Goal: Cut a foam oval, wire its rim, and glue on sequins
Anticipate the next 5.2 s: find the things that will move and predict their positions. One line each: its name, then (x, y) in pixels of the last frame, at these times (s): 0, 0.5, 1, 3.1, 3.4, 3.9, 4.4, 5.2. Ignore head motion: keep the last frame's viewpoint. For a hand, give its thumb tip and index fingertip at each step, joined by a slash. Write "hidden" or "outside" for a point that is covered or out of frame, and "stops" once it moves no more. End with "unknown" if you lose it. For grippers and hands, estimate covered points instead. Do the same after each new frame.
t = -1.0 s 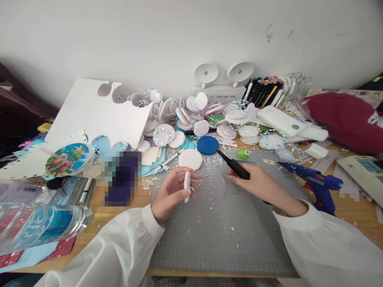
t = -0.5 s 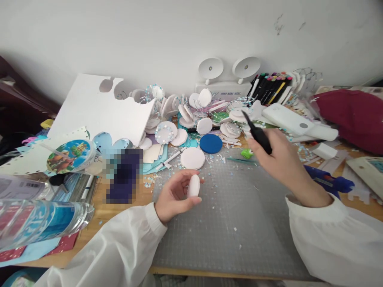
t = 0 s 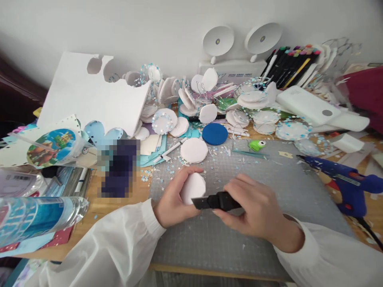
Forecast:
white foam oval: (193, 188) (195, 188) (195, 190) (203, 192) (202, 191) (206, 192) (206, 196) (206, 197)
black craft knife: (220, 202) (217, 200) (219, 199) (243, 166) stops
blue hot glue gun: (347, 179) (347, 179) (347, 179) outside (319, 169) (275, 185) (273, 189) (274, 199)
left hand: (205, 205)/(202, 172) (206, 205)/(202, 179) (202, 207)/(202, 179) (188, 196)/(209, 173) (192, 201)/(207, 172) (199, 208)/(210, 175) (199, 215)/(211, 178) (201, 218)/(211, 182)
right hand: (215, 206)/(230, 203) (213, 205)/(228, 204) (213, 204)/(229, 202) (355, 192)/outside (280, 175)/(296, 191) (249, 184)/(258, 188) (247, 186)/(260, 194) (247, 192)/(260, 192)

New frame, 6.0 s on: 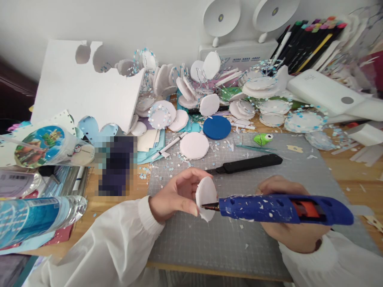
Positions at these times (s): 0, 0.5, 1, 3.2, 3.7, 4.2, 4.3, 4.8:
white foam oval: (206, 199) (204, 194) (199, 190) (202, 201) (207, 209) (206, 206) (206, 206) (202, 205)
blue hot glue gun: (282, 210) (283, 212) (286, 211) hidden (296, 203) (298, 201) stops
left hand: (199, 217)/(210, 180) (195, 204)/(208, 177) (184, 194)/(206, 172) (184, 206)/(212, 181) (193, 212)/(215, 190) (191, 208)/(215, 188) (191, 208)/(215, 188) (184, 205)/(214, 188)

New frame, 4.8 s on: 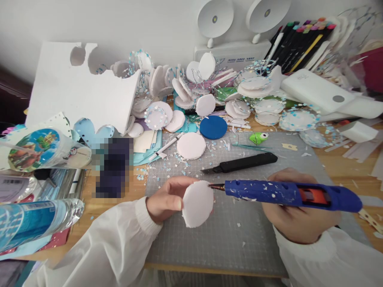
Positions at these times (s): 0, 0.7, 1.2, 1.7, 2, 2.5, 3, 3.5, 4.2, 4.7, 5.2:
white foam oval: (197, 204) (192, 194) (190, 189) (193, 186) (192, 185) (191, 184) (191, 183) (189, 186) (187, 194) (186, 205) (185, 199)
blue hot glue gun: (288, 196) (284, 198) (282, 204) (284, 208) (308, 196) outside (375, 183) stops
thin silver wire: hidden hidden hidden hidden hidden hidden hidden (282, 128) (240, 175) (259, 187) (240, 178)
left hand: (180, 205)/(210, 187) (174, 191)/(207, 179) (174, 183)/(203, 172) (177, 184)/(203, 170) (175, 182)/(199, 168) (177, 180)/(200, 170) (177, 179)/(199, 171) (174, 180)/(197, 172) (166, 188)/(202, 180) (166, 194)/(208, 192) (163, 185)/(206, 188)
right hand: (264, 184)/(276, 194) (263, 189)/(273, 192) (260, 197)/(266, 194) (253, 194)/(267, 194) (260, 185)/(275, 187) (350, 183)/(374, 178) (370, 197)/outside (269, 133)/(261, 139) (253, 177)/(242, 189) (275, 250)/(234, 192) (285, 230)/(232, 187)

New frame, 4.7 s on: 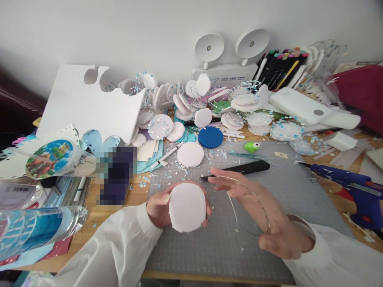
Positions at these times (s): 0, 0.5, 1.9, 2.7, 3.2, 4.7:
white foam oval: (187, 207) (186, 202) (205, 211) (208, 216) (208, 215) (211, 216)
thin silver wire: (248, 190) (233, 183) (238, 190) (237, 186) (238, 184) (229, 193)
left hand: (169, 197)/(206, 196) (167, 190)/(205, 192) (190, 217)/(216, 192) (193, 219)/(222, 200) (191, 216)/(221, 197) (201, 233)/(219, 198)
right hand: (262, 242)/(228, 194) (271, 226)/(228, 191) (220, 193)/(206, 184) (217, 192)/(203, 185) (221, 190)/(205, 182) (226, 192)/(213, 177)

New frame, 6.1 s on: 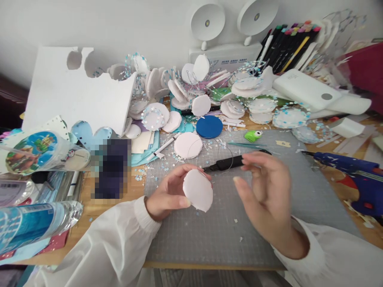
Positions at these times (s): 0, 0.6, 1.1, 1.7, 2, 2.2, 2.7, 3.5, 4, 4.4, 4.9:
white foam oval: (198, 190) (200, 195) (201, 197) (201, 200) (202, 198) (201, 193) (195, 200) (193, 206) (197, 201) (200, 206) (204, 197)
thin silver wire: (215, 155) (223, 168) (219, 186) (217, 190) (218, 190) (214, 189) (200, 188) (201, 177) (202, 176) (205, 178) (208, 189)
left hand: (191, 206)/(201, 172) (192, 216)/(204, 176) (194, 221)/(206, 177) (192, 226)/(206, 179) (193, 222)/(207, 178) (192, 215)/(203, 173) (178, 215)/(204, 176) (176, 227)/(206, 184) (186, 225)/(207, 182) (188, 226)/(209, 181) (207, 197)/(205, 198)
right hand: (236, 178)/(245, 160) (239, 220)/(219, 217) (229, 224)/(210, 226) (228, 223)/(206, 225) (223, 220)/(204, 222) (222, 207)/(213, 218) (268, 184)/(255, 193) (255, 203)/(249, 194) (256, 205)/(251, 189) (220, 196)/(223, 192) (218, 197)/(220, 191)

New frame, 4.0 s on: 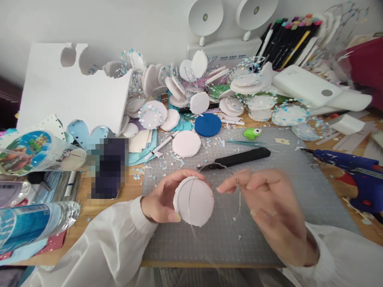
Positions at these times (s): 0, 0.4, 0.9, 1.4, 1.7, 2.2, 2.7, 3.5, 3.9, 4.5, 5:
white foam oval: (194, 201) (198, 206) (201, 196) (194, 209) (193, 221) (194, 217) (196, 208) (200, 199) (193, 190) (196, 199) (195, 192)
thin silver wire: (200, 175) (203, 177) (206, 188) (210, 197) (212, 201) (212, 220) (210, 207) (216, 189) (215, 190) (217, 195) (219, 191)
left hand: (183, 226)/(205, 181) (185, 227)/(206, 180) (205, 197)/(203, 197) (196, 207)/(195, 208) (194, 218)/(196, 217) (197, 214)/(193, 216) (201, 205)/(200, 207) (188, 219)/(205, 176) (185, 213)/(193, 167) (183, 218)/(202, 175) (180, 194)/(200, 167)
right hand: (254, 204)/(249, 188) (218, 196)/(221, 192) (216, 197)/(218, 190) (218, 183)/(227, 206) (216, 214)/(214, 224) (210, 223)/(213, 220) (205, 205)/(212, 209) (220, 177)/(217, 194) (229, 196)/(225, 202) (223, 197)/(225, 207) (219, 202)/(221, 209)

